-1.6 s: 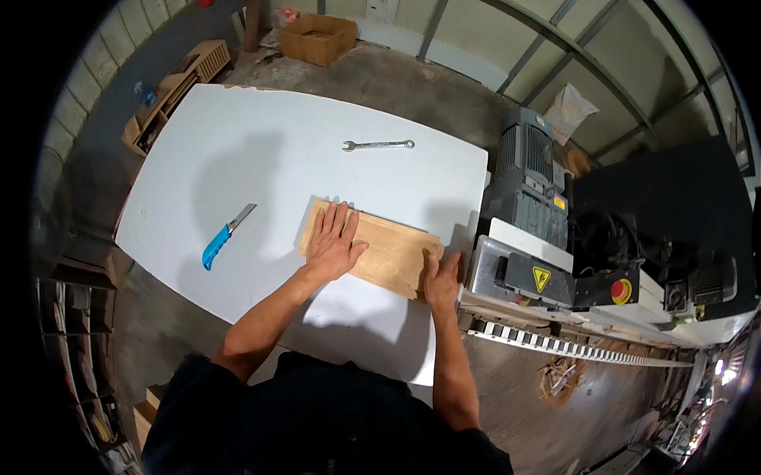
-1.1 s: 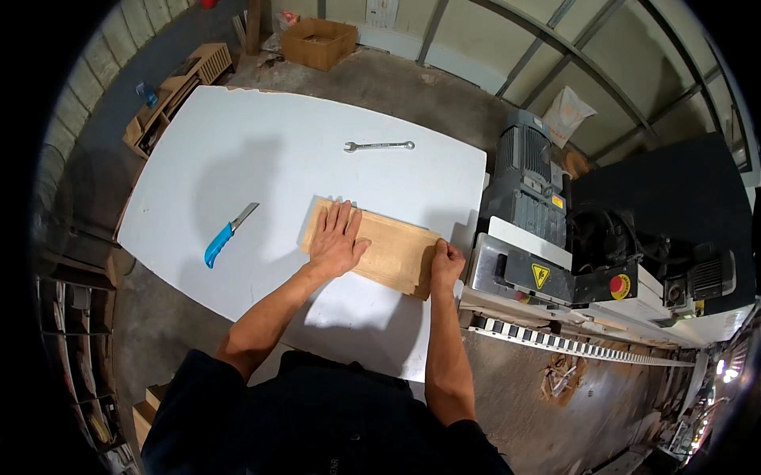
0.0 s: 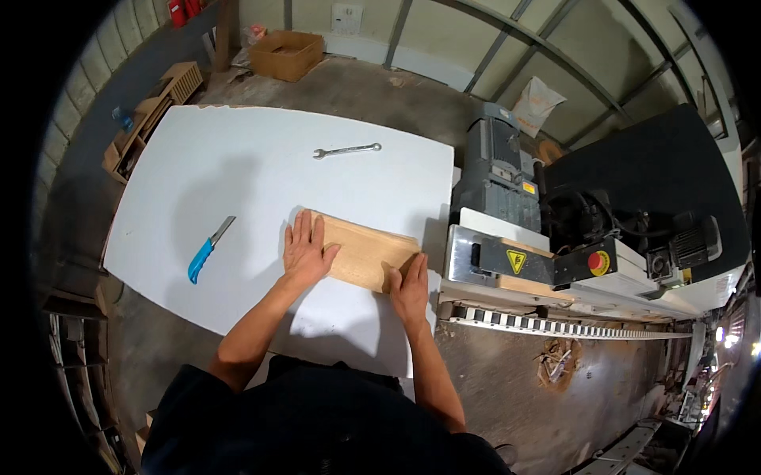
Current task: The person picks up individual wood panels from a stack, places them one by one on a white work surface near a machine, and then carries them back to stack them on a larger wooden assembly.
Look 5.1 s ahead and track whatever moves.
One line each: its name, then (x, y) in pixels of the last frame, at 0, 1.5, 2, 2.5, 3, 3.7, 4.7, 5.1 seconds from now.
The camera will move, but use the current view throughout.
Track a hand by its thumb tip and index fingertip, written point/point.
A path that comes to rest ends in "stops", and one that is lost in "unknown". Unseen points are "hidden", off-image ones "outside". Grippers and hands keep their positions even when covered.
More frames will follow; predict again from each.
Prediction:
stack of light wood panels: (357, 254) (352, 256) (353, 254) (347, 257) (347, 257) (350, 259) (329, 429) outside
light wood panel: (523, 285) (355, 249) hidden hidden hidden hidden hidden hidden
left hand: (335, 248)/(317, 218) (314, 243)/(290, 222) (317, 239)/(312, 234) (294, 271)/(279, 237) (298, 267)/(278, 232) (290, 269)/(281, 230) (334, 471)/(299, 463) outside
right hand: (392, 269)/(421, 255) (374, 276)/(395, 254) (403, 259)/(408, 269) (399, 284)/(420, 256) (406, 287)/(415, 271) (411, 292)/(424, 269) (370, 380)/(347, 354) (344, 472)/(321, 462)

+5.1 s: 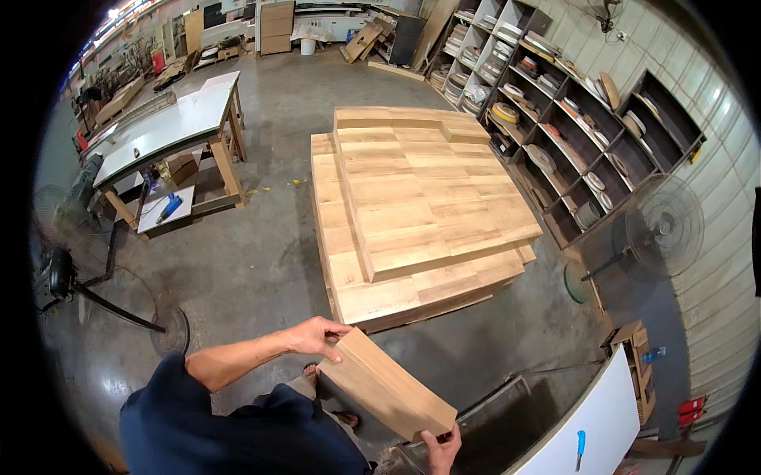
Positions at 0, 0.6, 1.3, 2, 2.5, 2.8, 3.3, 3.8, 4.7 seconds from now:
stack of light wood panels: (386, 387) (322, 255) (354, 131) (392, 121) (405, 119) (406, 118) stops
left hand: (340, 363)/(357, 333) (285, 278)/(294, 265) (321, 160)/(326, 161) (375, 144)/(375, 147) (388, 142)/(386, 145) (384, 142)/(384, 143) (394, 140)/(393, 141) (396, 141)/(396, 141) (395, 143)/(394, 149)
right hand: (429, 430)/(445, 417) (398, 295)/(401, 286) (385, 180)/(382, 184) (418, 155)/(417, 158) (424, 152)/(423, 155) (424, 153)/(423, 156) (432, 150)/(432, 151) (434, 152)/(437, 157) (419, 153)/(415, 155)

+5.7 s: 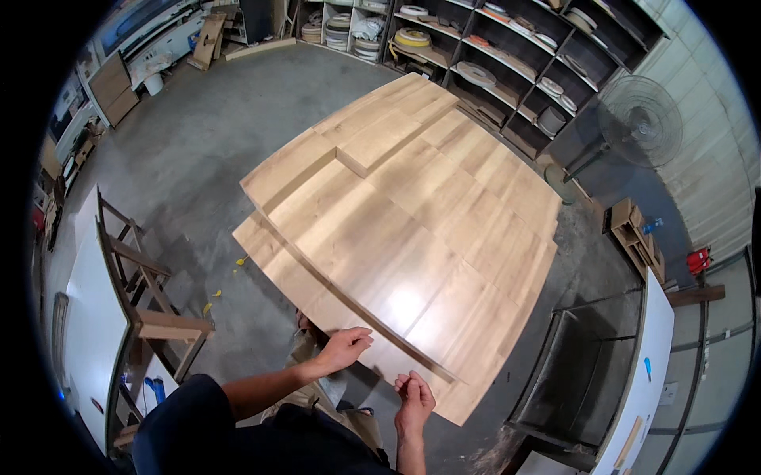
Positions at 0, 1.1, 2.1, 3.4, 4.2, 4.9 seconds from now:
light wood panel: hidden outside outside (614, 455) (620, 446) (620, 450)
left hand: (370, 342)/(371, 335) (547, 433)/(545, 433) (624, 439)/(628, 436) (622, 434)/(621, 430) (613, 452)/(619, 448) (618, 426)/(630, 426)
right hand: (417, 381)/(412, 374) outside (599, 471)/(597, 469) outside (611, 457)/(613, 465) (593, 471)/outside

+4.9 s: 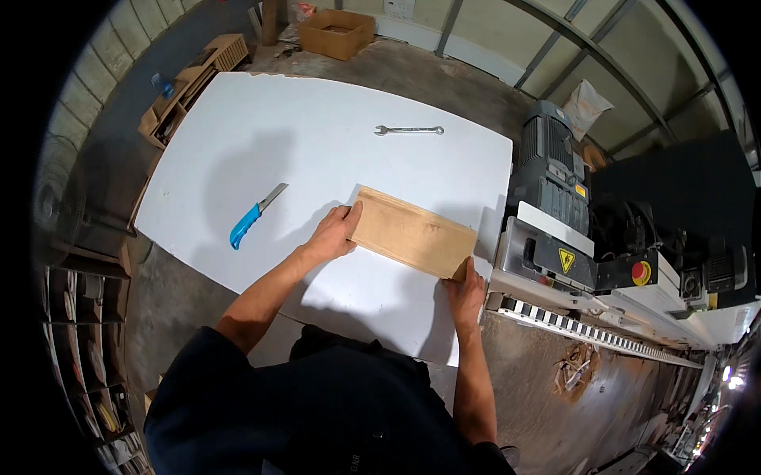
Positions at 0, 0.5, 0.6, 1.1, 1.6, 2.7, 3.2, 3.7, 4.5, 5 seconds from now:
stack of light wood panels: (411, 235) (409, 240) (411, 240) (409, 242) (406, 242) (413, 217) (405, 243) (406, 242) (408, 242) (400, 245)
light wood panel: hidden hidden hidden hidden (562, 278) (428, 247) (405, 245) (406, 242) (408, 242) (401, 245)
left hand: (353, 245)/(359, 203) (350, 255)/(353, 213) (351, 256)/(354, 212) (351, 256)/(350, 218) (349, 264)/(346, 223) (375, 240)/(380, 235) (401, 251)/(405, 223) (360, 232)/(341, 196) (361, 260)/(351, 216) (345, 240)/(337, 219)
right hand: (449, 283)/(471, 259) (451, 283)/(471, 259) (451, 284)/(470, 260) (451, 282)/(472, 259) (449, 278)/(475, 259) (470, 269)/(467, 268) (406, 249)/(415, 236) (470, 262)/(489, 252) (465, 273)/(469, 265) (457, 276)/(455, 283)

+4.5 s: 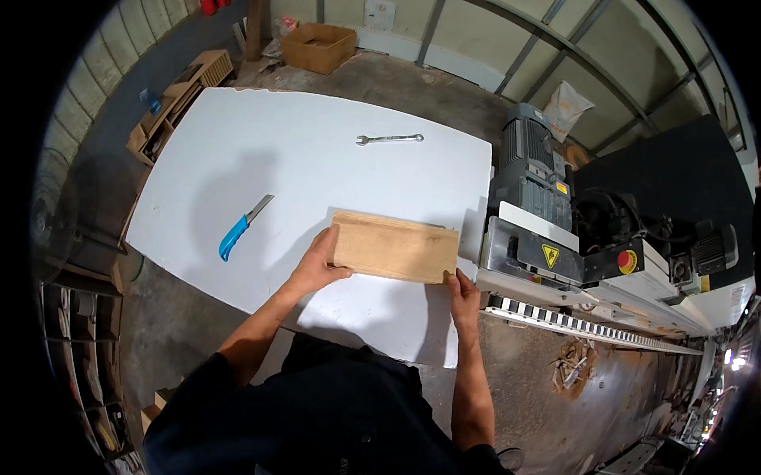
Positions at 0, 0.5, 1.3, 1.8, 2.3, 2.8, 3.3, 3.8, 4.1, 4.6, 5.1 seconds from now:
stack of light wood panels: (394, 248) (386, 252) (386, 253) (385, 253) (382, 252) (395, 254) (389, 255) (390, 253) (388, 251) (378, 255) (380, 255)
light wood panel: hidden hidden hidden (551, 277) (512, 250) (395, 252) (388, 254) hidden hidden hidden hidden
left hand: (348, 267)/(337, 225) (332, 249)/(324, 228) (329, 249)/(315, 223) (334, 256)/(324, 225) (403, 267)/(401, 238) (345, 238)/(346, 221) (371, 253)/(357, 219) (344, 243)/(319, 215) (343, 244)/(333, 227) (332, 249)/(332, 232) (328, 247)/(328, 236)
right hand: (451, 277)/(455, 268) (444, 280)/(443, 288) (471, 273)/(464, 273) (501, 267)/(478, 269) (487, 256)/(477, 254) (379, 278)/(373, 275) (374, 259)/(398, 231) (451, 265)/(456, 260) (448, 267)/(449, 263) (438, 271)/(439, 266) (440, 277)/(440, 271)

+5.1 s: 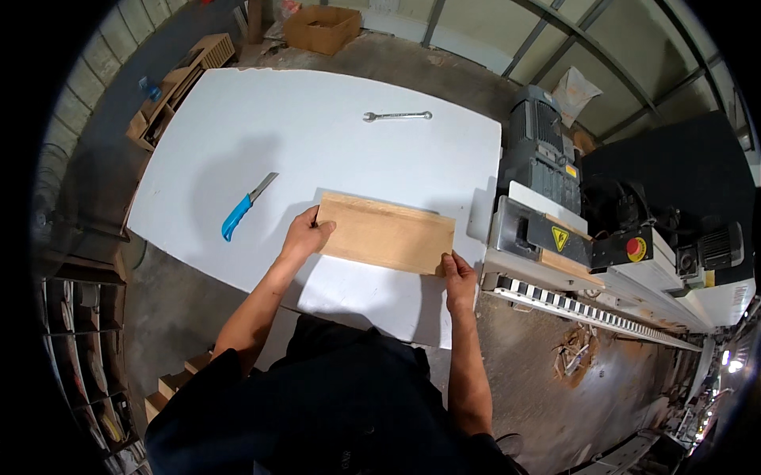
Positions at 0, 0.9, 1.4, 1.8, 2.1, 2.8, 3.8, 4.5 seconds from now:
stack of light wood panels: (385, 234) (379, 229) (379, 227) (373, 258) (384, 250) (381, 254) (343, 358) outside
left hand: (332, 225)/(332, 214) (326, 223)/(324, 215) (325, 221)/(321, 214) (318, 250)/(315, 247) (322, 261)/(321, 243) (323, 262)/(306, 221) (331, 388)/(297, 376) outside
right hand: (446, 257)/(446, 251) (430, 271)/(439, 257) (434, 265)/(437, 253) (427, 265)/(430, 261) (435, 277)/(449, 259) (437, 289)/(453, 267) (411, 296)/(408, 286) outside

